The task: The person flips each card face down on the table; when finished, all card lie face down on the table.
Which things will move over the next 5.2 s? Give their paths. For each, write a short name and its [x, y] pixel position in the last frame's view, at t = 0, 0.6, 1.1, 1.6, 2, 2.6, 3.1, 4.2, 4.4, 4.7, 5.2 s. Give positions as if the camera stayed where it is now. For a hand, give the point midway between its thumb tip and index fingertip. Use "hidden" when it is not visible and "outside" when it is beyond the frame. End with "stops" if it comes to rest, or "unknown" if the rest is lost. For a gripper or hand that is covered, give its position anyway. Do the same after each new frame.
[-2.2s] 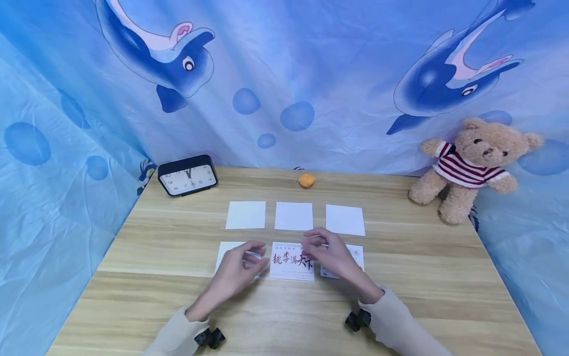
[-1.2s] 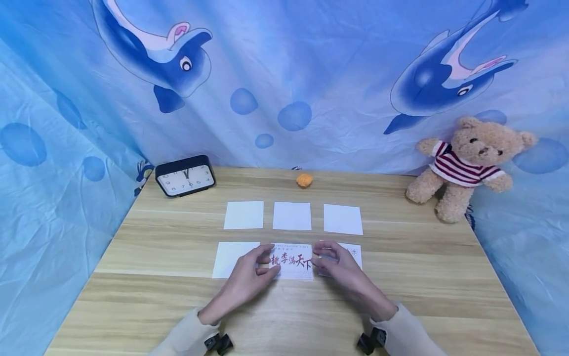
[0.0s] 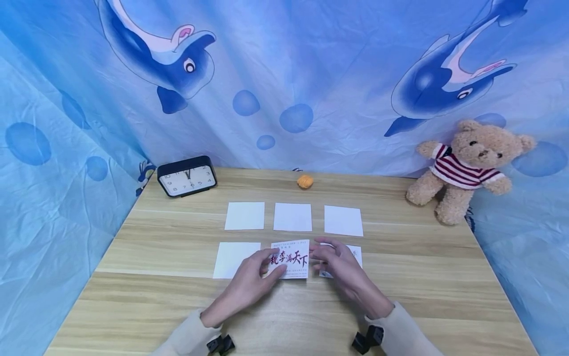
left hand: [277, 261] [283, 258] [282, 252] [272, 251] [268, 252] [265, 257] [265, 265] [264, 265] [264, 263] [273, 262] [295, 263]
right hand: [310, 248] [296, 250] [284, 256] [284, 254] [288, 252] [306, 252] [307, 257] [303, 258] [304, 258] [310, 256] [331, 252]

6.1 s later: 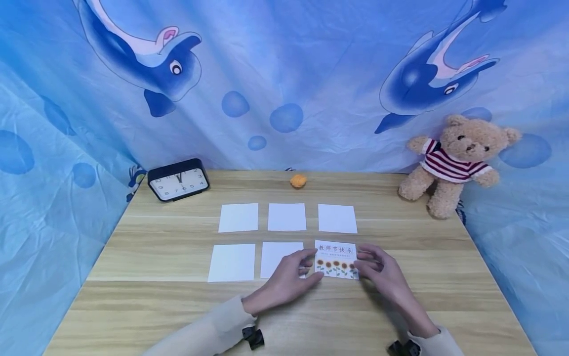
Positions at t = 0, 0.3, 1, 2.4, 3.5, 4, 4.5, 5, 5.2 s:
left hand: [315, 264] [319, 264] [321, 266] [334, 260] [317, 252] [312, 254] [313, 256] stops
right hand: [354, 257] [355, 257] [357, 258] [340, 255] [345, 255] [351, 255] stops

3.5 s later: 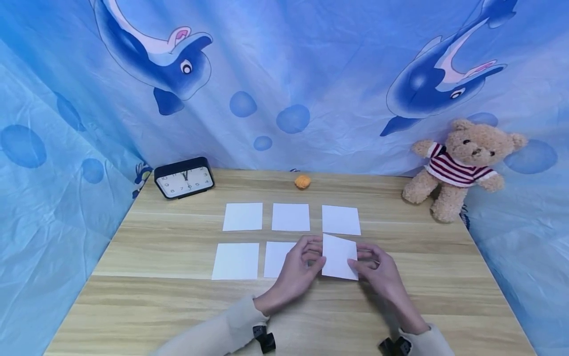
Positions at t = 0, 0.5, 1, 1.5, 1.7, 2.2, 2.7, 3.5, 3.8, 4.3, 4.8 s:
left hand: [321, 252] [316, 254] [317, 256] [320, 258] [320, 259] [320, 261] [306, 255] [281, 244] [281, 243] [278, 241] [274, 234]
right hand: [349, 256] [355, 256] [356, 258] [355, 259] [355, 258] [355, 254] [338, 248] [309, 238] [305, 232] [304, 230] [305, 224]

